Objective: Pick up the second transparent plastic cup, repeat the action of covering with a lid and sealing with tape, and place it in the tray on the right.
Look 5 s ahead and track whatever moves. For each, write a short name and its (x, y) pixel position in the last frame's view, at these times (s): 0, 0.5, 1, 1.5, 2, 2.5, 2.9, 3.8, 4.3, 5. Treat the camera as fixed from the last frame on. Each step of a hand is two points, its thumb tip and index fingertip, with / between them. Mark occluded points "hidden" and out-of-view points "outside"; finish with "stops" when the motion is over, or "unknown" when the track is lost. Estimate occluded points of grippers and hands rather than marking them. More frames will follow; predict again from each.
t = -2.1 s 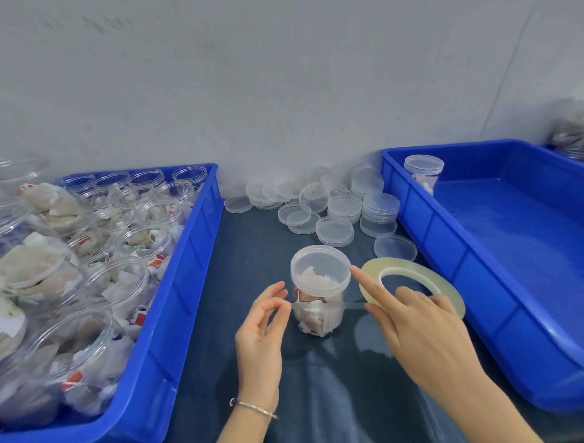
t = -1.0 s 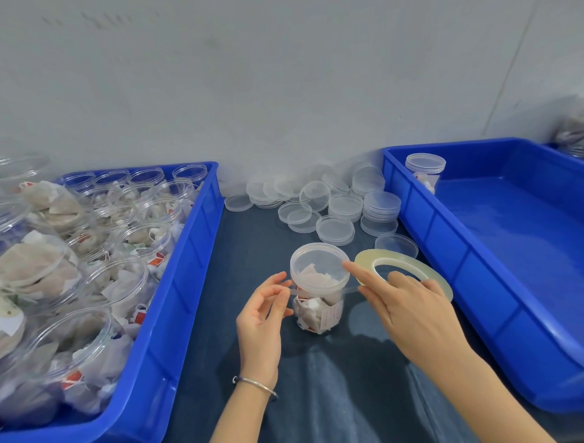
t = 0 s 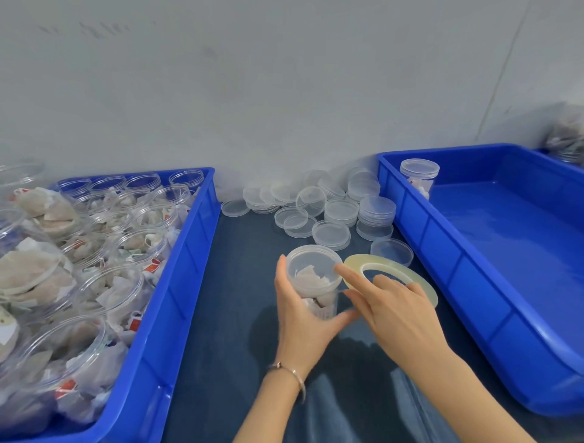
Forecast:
clear lidded plastic cup of tea bags: (314, 285) (316, 288) (306, 297) (300, 301) (301, 301) (309, 293) (311, 291) (310, 291) (313, 287) (320, 277)
yellowish roll of clear tape: (389, 282) (385, 289) (424, 277) (381, 244) (333, 234) (354, 239) (361, 242) (357, 242) (363, 243) (386, 249)
left hand: (357, 306)/(295, 253) (348, 303)/(307, 256) (319, 317)/(296, 264) (309, 327)/(291, 271) (302, 328)/(300, 269) (300, 311)/(295, 259) (344, 286)/(290, 242) (345, 295)/(333, 253) (340, 274)/(328, 252) (343, 262)/(332, 245)
right hand: (349, 296)/(340, 266) (373, 294)/(386, 300) (420, 283)/(434, 297) (361, 257)/(377, 261) (320, 253)/(335, 251) (345, 262)/(352, 260) (345, 266)/(354, 263) (348, 263)/(366, 264) (345, 268)/(369, 266) (349, 270)/(379, 278)

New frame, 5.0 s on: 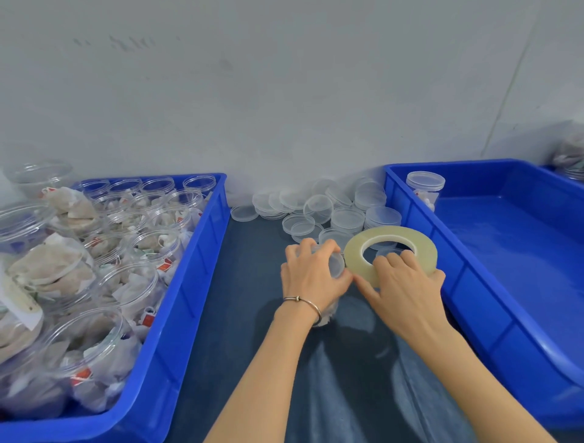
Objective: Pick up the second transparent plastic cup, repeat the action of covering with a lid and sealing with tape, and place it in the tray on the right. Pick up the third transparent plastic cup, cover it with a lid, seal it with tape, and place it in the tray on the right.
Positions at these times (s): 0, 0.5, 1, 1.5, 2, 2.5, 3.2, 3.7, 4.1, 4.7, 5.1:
clear lidded plastic cup of tea bags: (326, 281) (298, 255) (295, 261) (415, 206) (468, 229) (438, 204) stops
yellowish roll of clear tape: (391, 257) (372, 276) (348, 294) stops
clear plastic cup of tea bags: (127, 298) (127, 298) (127, 298) (127, 298) (127, 298) (127, 298) (127, 298) (131, 296) (133, 295) (258, 276) (281, 297)
left hand: (348, 268)/(338, 251) (316, 236)/(310, 229) (311, 248)/(300, 228) (433, 214)/(415, 170) (494, 278)/(480, 260) unknown
right hand: (354, 275)/(383, 284) (331, 297)/(361, 312) (322, 313)/(341, 298) (391, 222)/(422, 173) (450, 230)/(485, 226) (447, 229)/(446, 215) (291, 264)/(278, 270) (170, 278)/(159, 250) (154, 288)/(160, 238) (242, 291)/(258, 265) (365, 281)/(371, 245)

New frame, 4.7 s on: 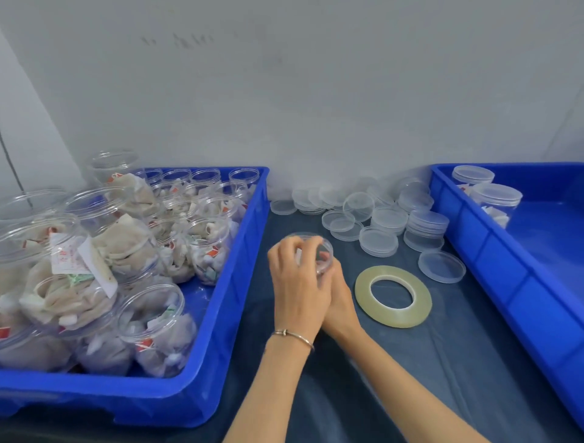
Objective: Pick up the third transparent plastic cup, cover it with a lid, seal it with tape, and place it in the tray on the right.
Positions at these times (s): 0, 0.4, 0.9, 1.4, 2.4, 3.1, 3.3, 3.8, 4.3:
yellowish roll of clear tape: (392, 296) (392, 296) (392, 296) (392, 296) (392, 296) (392, 296) (406, 292) (467, 297) (446, 280)
clear plastic cup of tea bags: (308, 267) (328, 290) (351, 289) (370, 306) (372, 312) (371, 298) (370, 290) (369, 283) (369, 283)
round translucent plastic lid: (442, 266) (442, 266) (451, 261) (373, 284) (377, 290) (369, 280) (369, 270) (361, 264) (361, 264)
left hand: (330, 265)/(321, 240) (353, 305)/(318, 262) (371, 328)/(340, 270) (381, 342)/(359, 282) (378, 335)/(387, 291) (394, 317)/(360, 273) (391, 309)/(352, 264) (412, 260)/(402, 231) (419, 256)/(412, 229)
right hand: (290, 281)/(307, 257) (410, 283)/(418, 245) (455, 246)/(454, 260) (362, 275)/(348, 251) (350, 300)/(361, 287) (405, 264)/(398, 247) (411, 327)/(414, 307) (471, 266)/(462, 299) (455, 308)/(447, 309)

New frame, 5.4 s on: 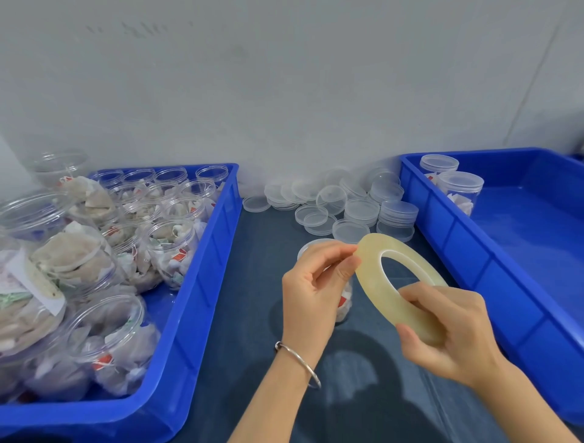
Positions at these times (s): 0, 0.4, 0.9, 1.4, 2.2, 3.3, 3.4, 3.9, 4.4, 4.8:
yellowish roll of clear tape: (407, 289) (405, 291) (405, 295) (408, 302) (411, 293) (421, 287) (421, 278) (413, 275) (409, 275) (403, 271)
left hand: (354, 258)/(357, 253) (354, 261)/(353, 253) (354, 260)/(353, 259) (349, 259)/(356, 269) (348, 265)/(354, 279) (309, 297)/(306, 299) (308, 296)/(306, 299) (304, 288)/(303, 295) (310, 280)/(301, 284) (310, 275)/(312, 252)
right hand: (396, 317)/(398, 313) (396, 318)/(397, 315) (398, 324)/(399, 321) (406, 327)/(407, 326) (406, 317)/(407, 317) (365, 290)/(358, 256) (369, 286)/(361, 259) (364, 281)/(352, 247) (367, 276)/(348, 241) (354, 273)/(345, 240)

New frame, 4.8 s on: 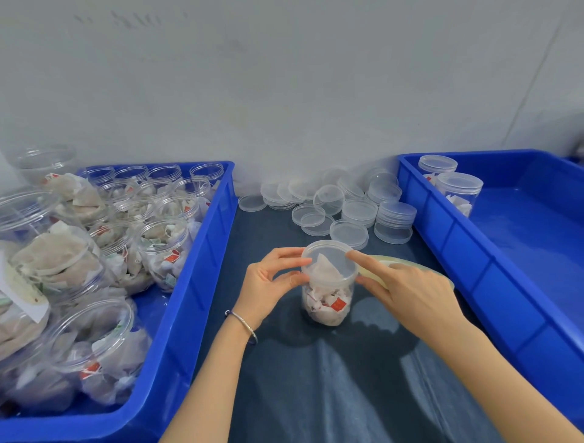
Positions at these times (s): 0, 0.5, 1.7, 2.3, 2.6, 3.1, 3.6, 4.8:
yellowish roll of clear tape: (404, 276) (403, 271) (372, 240) (368, 239) (373, 240) (383, 234) (402, 233) (362, 236)
left hand: (307, 278)/(310, 254) (353, 292)/(318, 267) (336, 305)/(305, 271) (323, 310)/(312, 251) (326, 301)/(315, 238) (357, 268)/(314, 237) (356, 276)/(318, 239) (310, 286)/(352, 260)
right hand: (354, 277)/(345, 243) (360, 279)/(364, 238) (355, 259)/(377, 259) (353, 258)/(372, 256) (366, 256)/(379, 264) (364, 261)/(378, 250) (384, 253)/(407, 250) (358, 255)/(374, 255)

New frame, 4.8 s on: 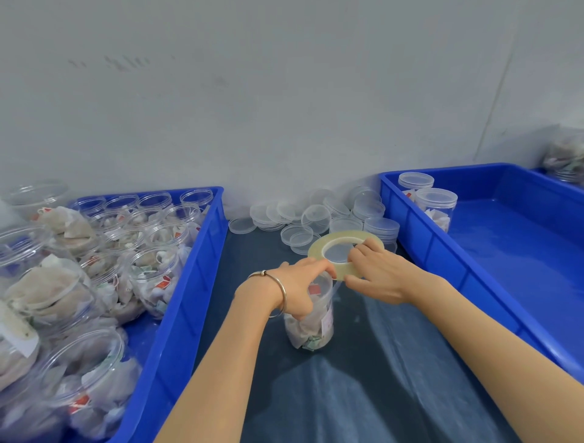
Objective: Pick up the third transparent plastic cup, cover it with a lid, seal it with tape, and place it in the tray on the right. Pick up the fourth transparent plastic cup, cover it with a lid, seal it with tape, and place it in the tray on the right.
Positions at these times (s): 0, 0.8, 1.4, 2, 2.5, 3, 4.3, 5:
clear lidded plastic cup of tea bags: (435, 209) (435, 209) (435, 209) (435, 209) (435, 209) (435, 209) (443, 218) (426, 222)
yellowish roll of clear tape: (345, 254) (350, 258) (350, 262) (370, 263) (369, 274) (351, 298) stops
clear plastic cup of tea bags: (308, 310) (307, 304) (302, 295) (308, 298) (294, 276) (292, 278) hidden hidden
round translucent plastic lid: (306, 285) (300, 278) (300, 279) (305, 271) (281, 250) (287, 268) hidden hidden
left hand: (297, 305)/(336, 278) (328, 285)/(316, 264) (329, 274)/(317, 261) (339, 274)/(327, 259) (308, 252)/(301, 240) (306, 280)/(302, 246) unknown
right hand: (342, 272)/(358, 271) (338, 269)/(350, 272) (335, 272)/(350, 276) (343, 286)/(363, 286) (339, 282)/(357, 294) (321, 320)/(330, 277) (447, 236)/(446, 226) (248, 304)/(228, 280)

